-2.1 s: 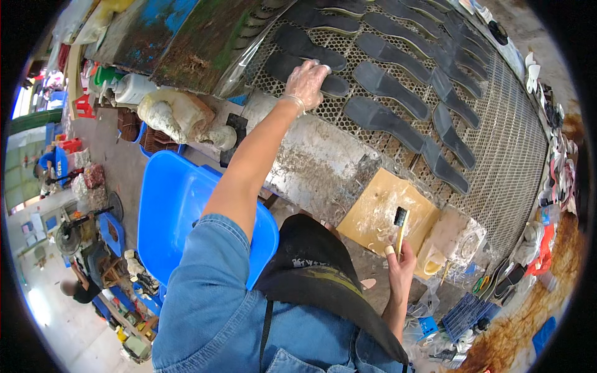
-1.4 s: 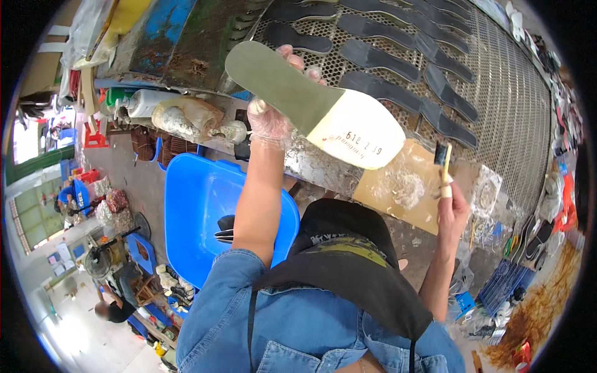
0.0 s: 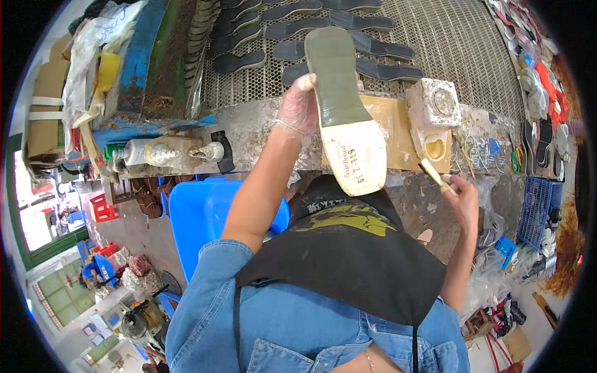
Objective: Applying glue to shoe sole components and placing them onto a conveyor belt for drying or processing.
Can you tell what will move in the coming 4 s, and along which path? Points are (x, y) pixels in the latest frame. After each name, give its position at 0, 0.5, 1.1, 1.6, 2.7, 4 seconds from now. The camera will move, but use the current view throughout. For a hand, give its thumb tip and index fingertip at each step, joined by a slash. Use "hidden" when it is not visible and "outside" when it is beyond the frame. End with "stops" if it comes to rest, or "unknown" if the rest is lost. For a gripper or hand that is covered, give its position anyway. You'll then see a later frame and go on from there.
yellow-handled glue brush: (437, 177) (451, 155) (425, 120) (421, 143) (384, 100) (366, 128)
black and olive shoe sole: (343, 110) (359, 116) (359, 119) (348, 112) (288, 75) (242, 86)
left hand: (310, 77)/(347, 65) (335, 66)/(368, 66) (330, 65)/(366, 66) (320, 58)/(363, 57) (302, 102)/(256, 64) (253, 88)/(258, 79)
right hand: (447, 190)/(451, 178) (449, 178)/(451, 164) (437, 146)/(442, 121) (443, 159)/(444, 135) (387, 143)/(394, 122) (384, 152)/(388, 141)

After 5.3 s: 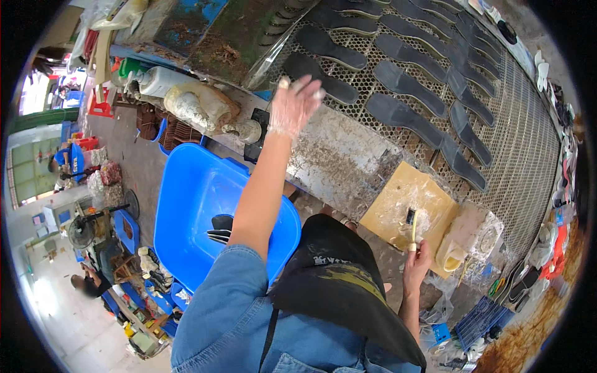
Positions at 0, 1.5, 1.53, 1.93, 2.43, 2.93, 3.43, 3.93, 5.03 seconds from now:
left hand: (282, 79)/(307, 78) (345, 140)/(372, 133) (347, 140)/(372, 133) (370, 185)/(378, 166) (325, 148)/(355, 132) (386, 192)/(400, 176) (405, 259)/(414, 229) (343, 275)/(359, 250) (283, 196)/(281, 184)
right hand: (414, 248)/(415, 245) (347, 237)/(353, 233) (346, 239)/(351, 235) (384, 224)/(385, 221) (405, 224)/(409, 211) (382, 250)/(390, 249) (428, 226)/(435, 228) (364, 280)/(370, 275) (483, 265)/(489, 262)

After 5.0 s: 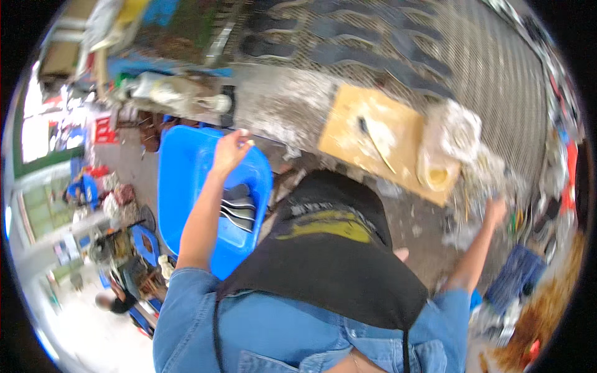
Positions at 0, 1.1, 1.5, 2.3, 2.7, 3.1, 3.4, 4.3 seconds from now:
yellow-handled glue brush: (376, 145) (376, 145) (376, 145) (377, 136) (372, 129) (339, 96) (280, 69) (299, 26)
black and olive shoe sole: (271, 24) (278, 24) outside (248, 30) (241, 29) (211, 28) (212, 30) (235, 44)
left hand: (251, 142)/(249, 133) (293, 37)/(300, 17) (267, 8)/outside (203, 49)/(219, 8) (203, 58)/(214, 10) (199, 72)/(187, 20) (191, 95)/(167, 35) (207, 113)/(184, 37)
right hand: (493, 201)/(500, 197) (393, 190)/(399, 186) (390, 173)/(399, 162) (388, 159)/(392, 151) (375, 149)/(374, 145) (350, 133)/(353, 101) (300, 109)/(296, 67) (324, 63)/(317, 24)

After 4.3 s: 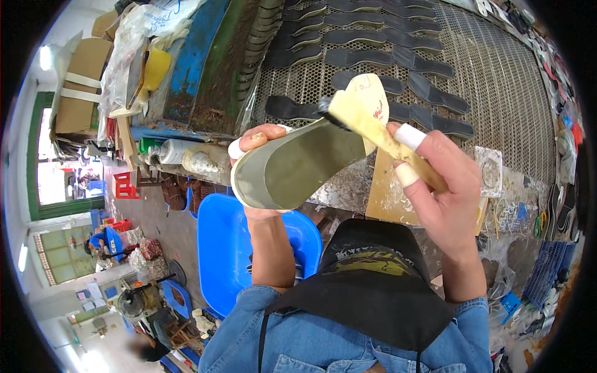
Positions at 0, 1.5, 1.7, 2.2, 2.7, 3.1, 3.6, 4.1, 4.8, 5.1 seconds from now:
yellow-handled glue brush: (382, 138) (375, 134) (347, 164) (407, 138) (404, 127) (402, 116) (409, 119) (441, 92) (485, 239) (470, 236)
black and olive shoe sole: (312, 151) (295, 183) (289, 181) (287, 83) (290, 85) stops
black and olive shoe sole: (293, 56) (293, 56) (293, 56) (293, 56) (293, 56) (293, 56) (291, 47) (317, 79) (337, 128) (359, 136)
left hand: (292, 223)/(250, 139) (288, 224)/(259, 174) (278, 226)/(247, 169) (304, 100)/(308, 76) (310, 95)/(314, 81) (311, 67)/(304, 55) (307, 53)/(305, 35) (278, 127)/(267, 64) (282, 160)/(275, 109) (313, 162)/(305, 107)
right hand: (403, 171)/(398, 135) (396, 180)/(396, 149) (392, 181)/(383, 152) (425, 164)/(427, 144) (422, 158)/(427, 146) (422, 149)/(426, 139) (427, 155)/(432, 146) (453, 142)/(459, 115) (480, 251)/(489, 241) (467, 249)/(474, 239)

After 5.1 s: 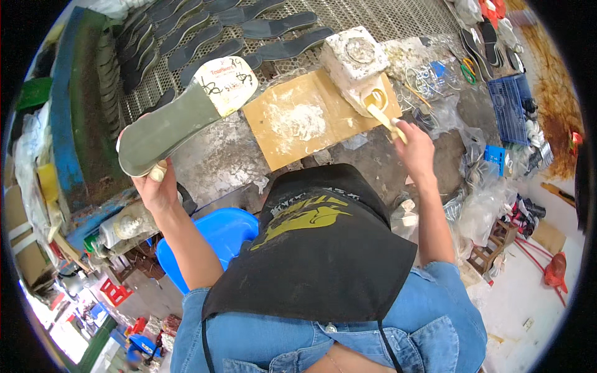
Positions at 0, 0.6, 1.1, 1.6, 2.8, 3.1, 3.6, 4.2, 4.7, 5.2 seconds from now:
yellow-handled glue brush: (385, 121) (337, 92) (279, 89) (287, 78) (281, 77) (283, 54) (275, 61) (276, 59) (273, 66) (246, 12)
black and olive shoe sole: (188, 114) (201, 133) (192, 140) (206, 132) (162, 111) (133, 131) (139, 85) (144, 88) stops
left hand: (157, 166)/(133, 128) (212, 203)/(160, 135) (209, 215)/(154, 150) (202, 217)/(153, 139) (165, 180)/(109, 149) (151, 163)/(116, 137) (163, 83)/(160, 66) (163, 77)/(156, 65) (150, 61)/(147, 49) (131, 94)/(113, 68)
right hand: (398, 135)/(399, 122) (364, 127)/(360, 92) (314, 126)/(298, 86) (321, 112)/(311, 77) (303, 115)/(295, 86) (308, 84)/(295, 56) (291, 76)/(284, 61) (283, 70)/(283, 60) (281, 74)/(281, 65) (254, 33)/(257, 11)

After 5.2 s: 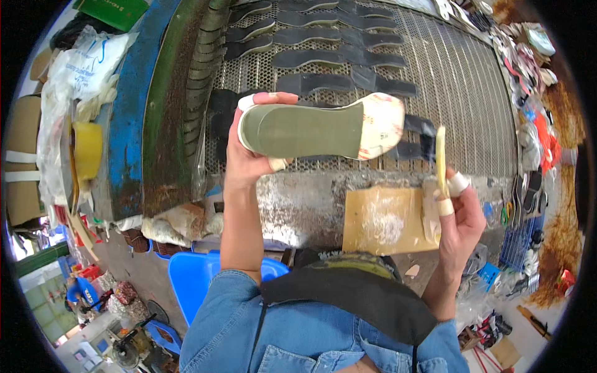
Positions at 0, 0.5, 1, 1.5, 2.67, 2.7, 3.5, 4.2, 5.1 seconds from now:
yellow-handled glue brush: (440, 164) (414, 244) (414, 265) (459, 221) (406, 219) (414, 204) (408, 169) (402, 167) (403, 167)
black and olive shoe sole: (322, 129) (360, 267) (366, 308) (373, 297) (342, 256) (332, 252) (242, 67) (244, 72) (255, 64)
black and olive shoe sole: (247, 47) (247, 47) (247, 47) (247, 47) (247, 47) (247, 47) (247, 47) (247, 47) (257, 24)
left hand: (294, 162)/(270, 93) (314, 290)/(295, 207) (324, 317)/(314, 274) (325, 311)/(293, 261) (308, 281)/(224, 228) (303, 276)/(223, 224) (262, 72)/(270, 60) (256, 79)/(261, 62) (266, 35)/(259, 17)
right hand: (439, 196)/(447, 170) (429, 270)/(440, 249) (435, 285)/(446, 271) (453, 254)/(464, 236) (417, 245)/(423, 227) (423, 236)/(429, 217) (416, 189)/(416, 175) (408, 184)/(410, 175) (406, 183)/(409, 172)

